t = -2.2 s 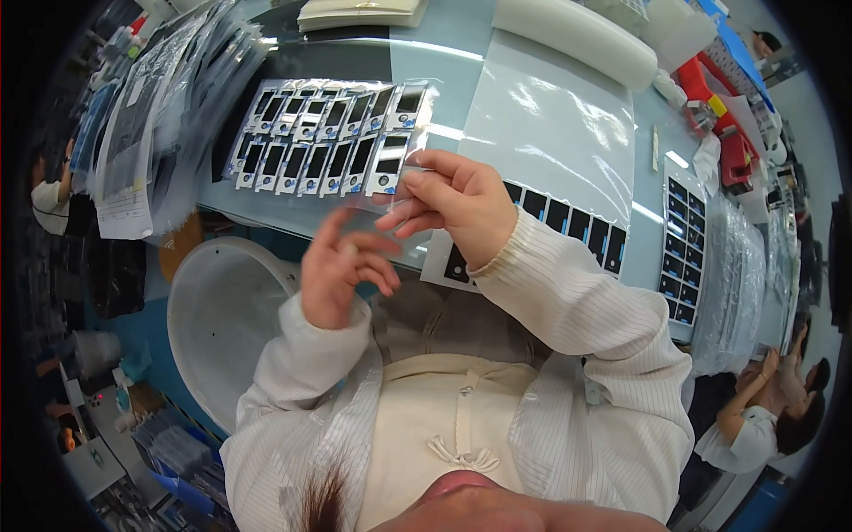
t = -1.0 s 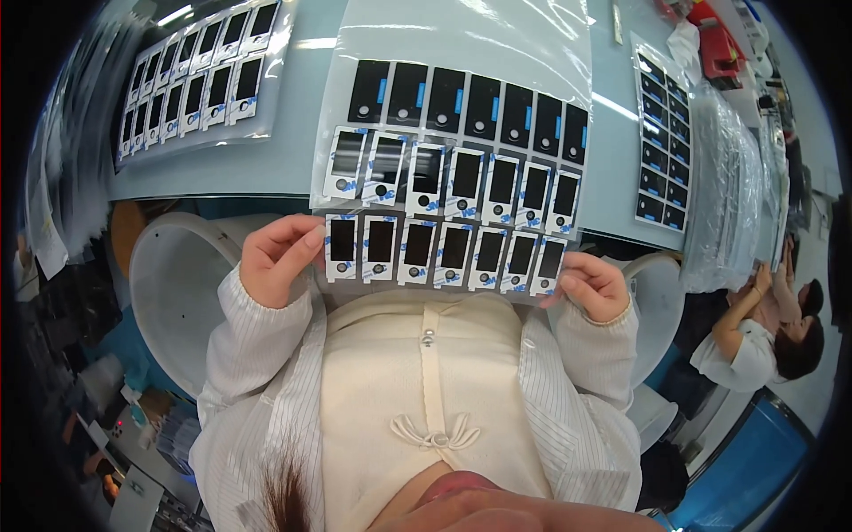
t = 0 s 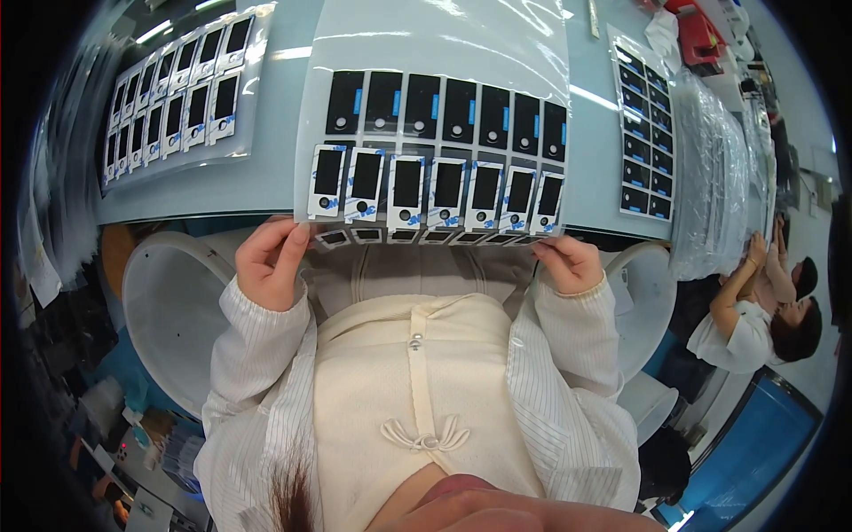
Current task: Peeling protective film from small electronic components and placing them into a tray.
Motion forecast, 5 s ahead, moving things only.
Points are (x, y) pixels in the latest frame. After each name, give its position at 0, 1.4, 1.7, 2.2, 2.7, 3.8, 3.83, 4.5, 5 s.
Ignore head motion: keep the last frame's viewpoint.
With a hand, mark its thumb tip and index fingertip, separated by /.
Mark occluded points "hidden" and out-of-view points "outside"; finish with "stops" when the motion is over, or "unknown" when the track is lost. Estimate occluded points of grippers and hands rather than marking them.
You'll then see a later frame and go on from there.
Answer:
clear film sheet of small display panels: (445, 223) (452, 195) (461, 198) (383, 227) (398, 224) (385, 216) (381, 224) (453, 205) (421, 225)
bunch of white and blue protective film liners: (326, 184) (338, 171) (341, 167) (327, 166) (363, 174) (372, 170) (371, 170) (414, 188) (413, 181)
right hand: (541, 250)/(534, 243) (349, 225)/(335, 201) (349, 221)/(333, 201) (355, 180)/(350, 169) (407, 204)/(394, 194) (385, 211)/(375, 201) (386, 204)/(378, 194) (432, 239)/(416, 223) (421, 219)/(420, 211)

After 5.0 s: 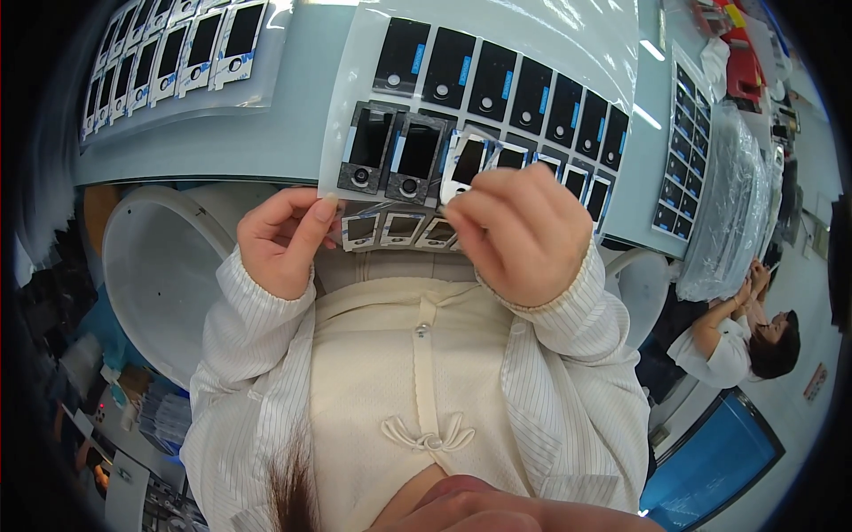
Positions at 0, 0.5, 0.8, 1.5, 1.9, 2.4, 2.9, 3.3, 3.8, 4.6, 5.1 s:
clear film sheet of small display panels: (459, 210) (485, 219) (481, 218) (481, 221) (475, 218) (474, 220) (464, 221) (465, 217) (459, 217) stops
bunch of white and blue protective film liners: (466, 164) (504, 172) (502, 173) (541, 155) (539, 185) (538, 179) (661, 191) (566, 191) (565, 190) (586, 197) (594, 188)
left hand: (325, 206)/(336, 198) (320, 205)/(330, 200) (319, 203)/(328, 199) (316, 203)/(323, 198) (311, 202)/(319, 196) (307, 204)/(316, 198) (302, 206)/(309, 197) (302, 204)/(309, 195) (298, 204)/(305, 192) (289, 203)/(295, 193) (289, 206)/(301, 195)
right hand: (467, 207)/(472, 200) (520, 219)/(530, 212) (492, 227)/(504, 214) (589, 176)/(592, 174) (546, 224)/(560, 221) (524, 230)/(536, 218) (662, 217)/(659, 207) (549, 230)/(562, 224) (550, 235)/(562, 225) (565, 240)/(580, 229) (599, 212)/(608, 211)

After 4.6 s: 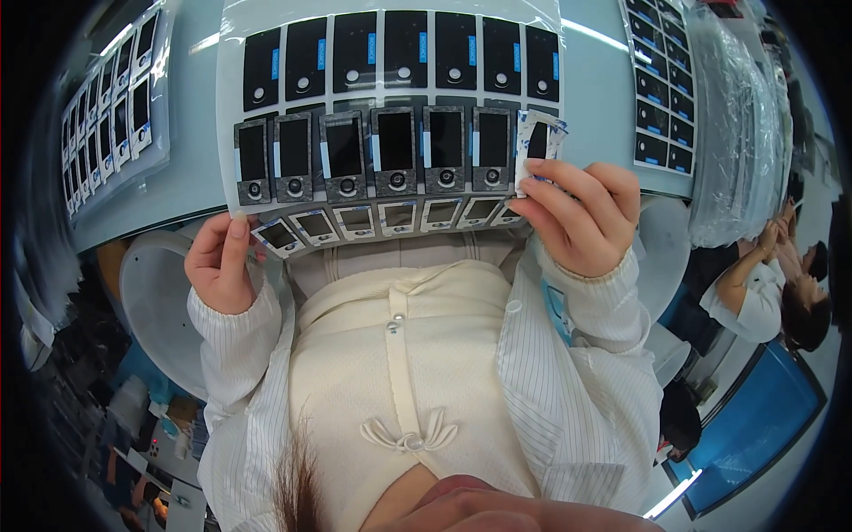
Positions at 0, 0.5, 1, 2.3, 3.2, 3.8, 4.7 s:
clear film sheet of small display panels: (397, 198) (401, 199) (408, 206) (439, 111) (423, 107) (407, 105) (451, 111)
bunch of white and blue protective film liners: (538, 144) (539, 131) (652, 131) (607, 215) (300, 156) (366, 115) (383, 100)
left hand: (235, 226)/(243, 215) (236, 229)/(248, 215) (292, 276)/(296, 271) (312, 228)/(334, 219) (320, 227)/(326, 213) (323, 240)/(329, 223) (340, 235)/(343, 217)
right hand: (527, 200)/(534, 184) (555, 158)/(564, 155) (695, 164)/(679, 148) (662, 237)/(648, 220) (321, 215)/(304, 198) (386, 195)/(381, 182) (439, 151)/(438, 146)

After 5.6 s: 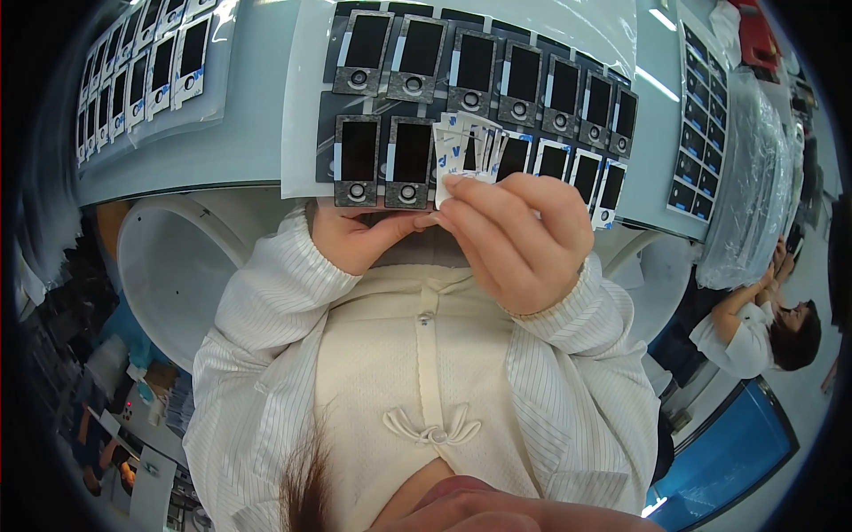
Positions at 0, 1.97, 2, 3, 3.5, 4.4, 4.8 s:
clear film sheet of small display panels: (516, 130) (477, 124) (477, 124) (457, 123) (455, 121) (450, 117) (452, 114)
bunch of white and blue protective film liners: (466, 153) (546, 173) (547, 173) (571, 182) (570, 180) (581, 184) (676, 197)
left hand: (416, 225)/(425, 197) (479, 234)/(489, 213) (479, 235)/(490, 212) (500, 237)/(510, 217) (498, 240)/(511, 217) (488, 234)/(505, 213) (493, 235)/(505, 213)
right hand: (470, 215)/(464, 199) (532, 234)/(535, 217) (533, 234)/(535, 217) (548, 237)/(559, 228) (553, 228)/(563, 222) (577, 238)/(582, 223) (688, 218)/(694, 216)

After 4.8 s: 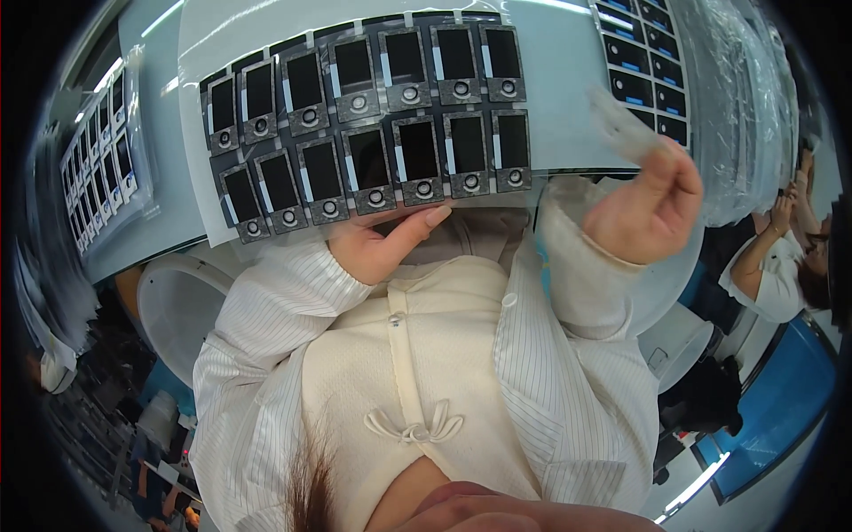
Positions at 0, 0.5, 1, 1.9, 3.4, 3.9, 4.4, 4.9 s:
clear film sheet of small display panels: (361, 122) (379, 106) (384, 116) (316, 197) outside outside outside outside
left hand: (435, 225)/(444, 200) (321, 242)/(341, 214) (312, 248)/(302, 256) (352, 268)/(336, 271) (147, 76)/(168, 63) (166, 38)/(179, 41) (163, 64)/(174, 62) (158, 69)/(168, 67)
right hand: (645, 148)/(654, 143) (742, 313)/(744, 322) (689, 50)/(662, 19) (300, 150)/(335, 134) unknown

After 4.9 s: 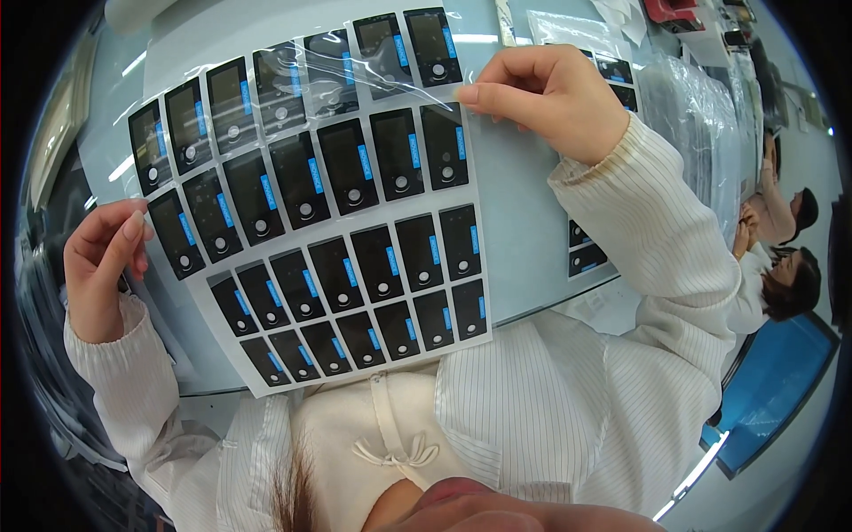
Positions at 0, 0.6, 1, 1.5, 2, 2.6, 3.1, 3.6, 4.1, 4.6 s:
clear film sheet of small display panels: (83, 328) (83, 328) (83, 328) (83, 328) (83, 328) (83, 328) (83, 328) (83, 328) (88, 337) (79, 350)
left hand: (132, 222)/(140, 210) (139, 220)/(145, 208) (141, 222)/(149, 208) (152, 219)/(156, 208) (154, 210)/(156, 204) (218, 220)/(201, 124) (206, 203)/(172, 117) (163, 357)/(123, 338) (154, 336)/(140, 338) (88, 361)/(83, 373)
right hand: (468, 101)/(483, 108) (470, 102)/(487, 111) (477, 100)/(495, 109) (481, 93)/(503, 106) (480, 89)/(499, 100) (440, 147)/(411, 62) (436, 132)/(420, 47) (440, 347)/(410, 304) (435, 335)/(405, 318) (377, 339)/(359, 325)

